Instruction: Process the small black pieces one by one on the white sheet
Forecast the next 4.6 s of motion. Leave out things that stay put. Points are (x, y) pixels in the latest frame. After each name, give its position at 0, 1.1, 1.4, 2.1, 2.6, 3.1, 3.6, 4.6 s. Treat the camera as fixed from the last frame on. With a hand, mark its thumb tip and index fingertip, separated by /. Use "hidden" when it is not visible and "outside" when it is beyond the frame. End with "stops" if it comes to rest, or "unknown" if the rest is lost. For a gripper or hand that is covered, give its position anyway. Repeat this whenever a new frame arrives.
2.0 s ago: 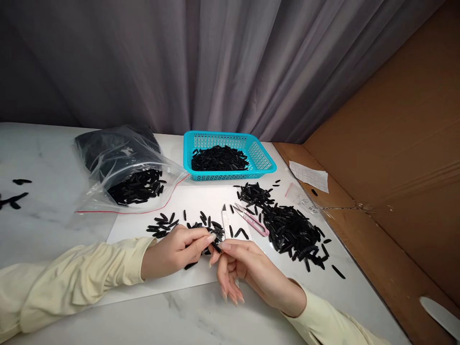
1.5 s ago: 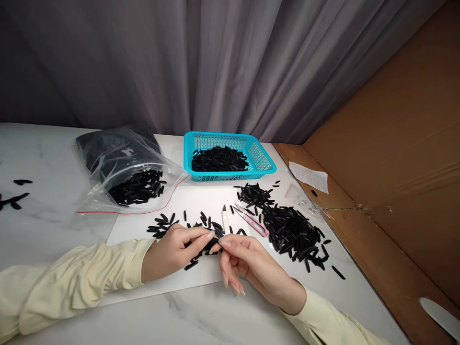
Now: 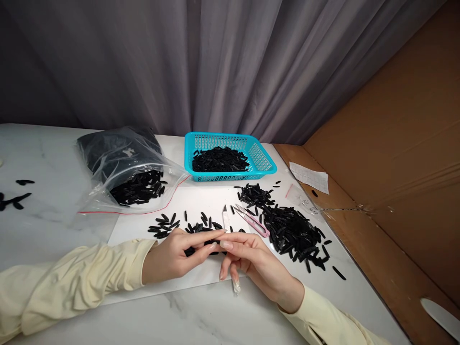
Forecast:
small black piece: (216, 241) (221, 246) (221, 248) (224, 252) hidden hidden hidden hidden
left hand: (209, 246)/(225, 232) (210, 251)/(229, 239) (211, 253)/(230, 244) (213, 257)/(231, 256) (201, 200)/(222, 215) (200, 195)/(199, 226) (203, 195)/(202, 232) (219, 212)/(223, 216)
right hand: (223, 240)/(209, 247) (220, 246)/(219, 239) (220, 251)/(221, 244) (229, 250)/(215, 244) (231, 156)/(224, 142) (202, 231)/(189, 228) (201, 235)/(194, 230) (197, 244)/(175, 245)

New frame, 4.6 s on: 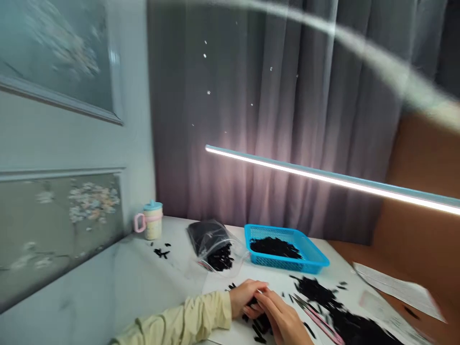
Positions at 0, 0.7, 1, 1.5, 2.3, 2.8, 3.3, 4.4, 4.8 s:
left hand: (278, 290)/(282, 299) (273, 296)/(275, 309) (278, 292)/(279, 305) (270, 321)/(276, 311) (266, 326)/(279, 310) (267, 322)/(277, 311) (264, 317)/(275, 311) (263, 313)/(272, 310) (263, 314)/(274, 307)

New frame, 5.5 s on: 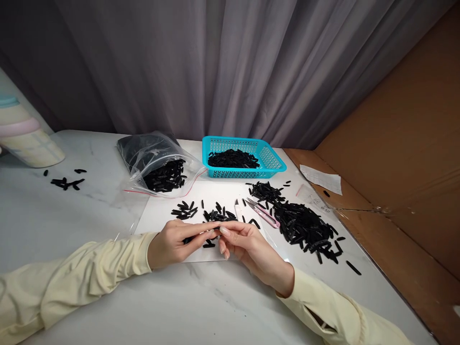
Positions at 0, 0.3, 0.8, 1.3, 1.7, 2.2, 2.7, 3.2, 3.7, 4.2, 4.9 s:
white pen-like tool with dark tip: (239, 215) (239, 215) (239, 215) (239, 215) (256, 217) (257, 215) (263, 210) (254, 213) (263, 211) (260, 210) (257, 209)
small black piece: (218, 229) (216, 229) (246, 151) hidden hidden hidden hidden hidden hidden hidden hidden
handful of small black pieces: (219, 217) (219, 217) (219, 217) (219, 217) (219, 217) (219, 217) (225, 226) (229, 225) (227, 225) (229, 227) (227, 223)
left hand: (209, 234)/(225, 222) (207, 233)/(223, 220) (199, 190)/(215, 210) (200, 192)/(211, 198) (185, 219)/(202, 204) (187, 239)/(196, 196) (228, 253)/(235, 205) (232, 250)/(247, 217) (232, 236)/(237, 225) (234, 237)/(247, 229) (236, 242)/(243, 208)
right hand: (221, 229)/(212, 229) (222, 230)/(213, 229) (246, 150)/(239, 151) (216, 209)/(207, 192) (260, 237)/(247, 219) (270, 228)/(253, 211) (269, 220)/(262, 208) (263, 224)/(250, 211) (272, 216)/(258, 205) (272, 227)/(251, 210) (258, 212)/(254, 202)

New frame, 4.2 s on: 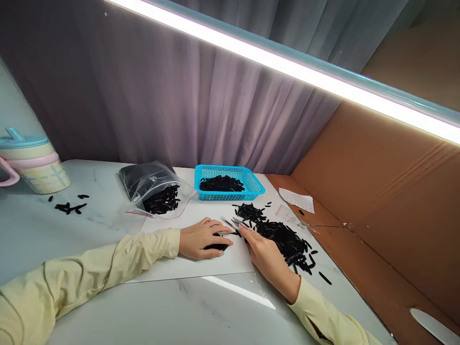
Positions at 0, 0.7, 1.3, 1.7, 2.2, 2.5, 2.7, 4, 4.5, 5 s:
white pen-like tool with dark tip: (243, 228) (239, 226) (242, 228) (238, 223) (232, 221) (229, 224) (228, 225) stops
handful of small black pieces: (216, 243) (214, 241) (218, 244) (220, 242) (215, 242) (212, 242) (208, 235) (194, 220) (194, 216) (197, 226)
left hand: (221, 254)/(232, 246) (223, 259)/(229, 227) (225, 260)/(239, 244) (226, 256)/(234, 250) (222, 256)/(223, 247) (220, 248)/(215, 246) (217, 234)/(210, 238) (204, 205)/(203, 212) (206, 198)/(206, 205) (208, 205)/(202, 219)
right hand: (255, 244)/(236, 229) (240, 229)/(237, 221) (241, 225)/(243, 220) (237, 225)/(238, 221) (240, 228)/(233, 225) (237, 230)/(227, 230) (238, 232)/(226, 231) (190, 239)/(190, 240) (193, 235)/(188, 233) (193, 243)/(183, 241)

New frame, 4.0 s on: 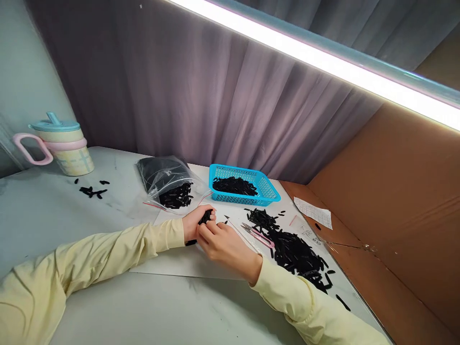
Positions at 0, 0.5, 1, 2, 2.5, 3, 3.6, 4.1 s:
small black piece: hidden hidden hidden (218, 222) (228, 244) stops
handful of small black pieces: (206, 218) (206, 215) (207, 226) (205, 231) (213, 230) stops
left hand: (216, 205)/(216, 212) (219, 198)/(219, 205) (223, 206)/(216, 219) (219, 206)/(211, 230) (222, 249)/(232, 244) (221, 247)/(234, 243) (224, 245)/(233, 242) (224, 244)/(234, 239)
right hand: (202, 238)/(202, 239) (205, 234)/(200, 231) (206, 243)/(195, 238) (219, 221)/(221, 230) (234, 242)/(233, 244) (237, 243)/(237, 245) (236, 239)/(235, 253) (236, 237)/(234, 256)

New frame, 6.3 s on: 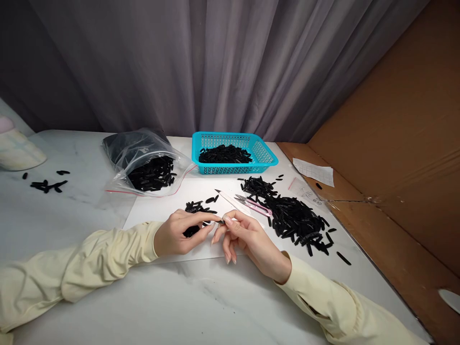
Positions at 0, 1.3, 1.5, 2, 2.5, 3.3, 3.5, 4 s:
small black piece: (221, 222) (236, 153) hidden hidden hidden hidden hidden hidden
small black piece: hidden (230, 224) (230, 224) (228, 225) (227, 226) (220, 225) stops
left hand: (212, 226)/(222, 221) (211, 219)/(218, 198) (211, 219)/(217, 193) (206, 224)/(217, 191) (211, 221)/(223, 203) (213, 228)/(226, 220) stops
right hand: (226, 214)/(224, 227) (239, 152)/(236, 149) (222, 182)/(221, 185) (217, 231)/(205, 229) (225, 221)/(225, 224) (225, 221)/(225, 228) (225, 222)/(221, 227) (226, 225)/(218, 224)

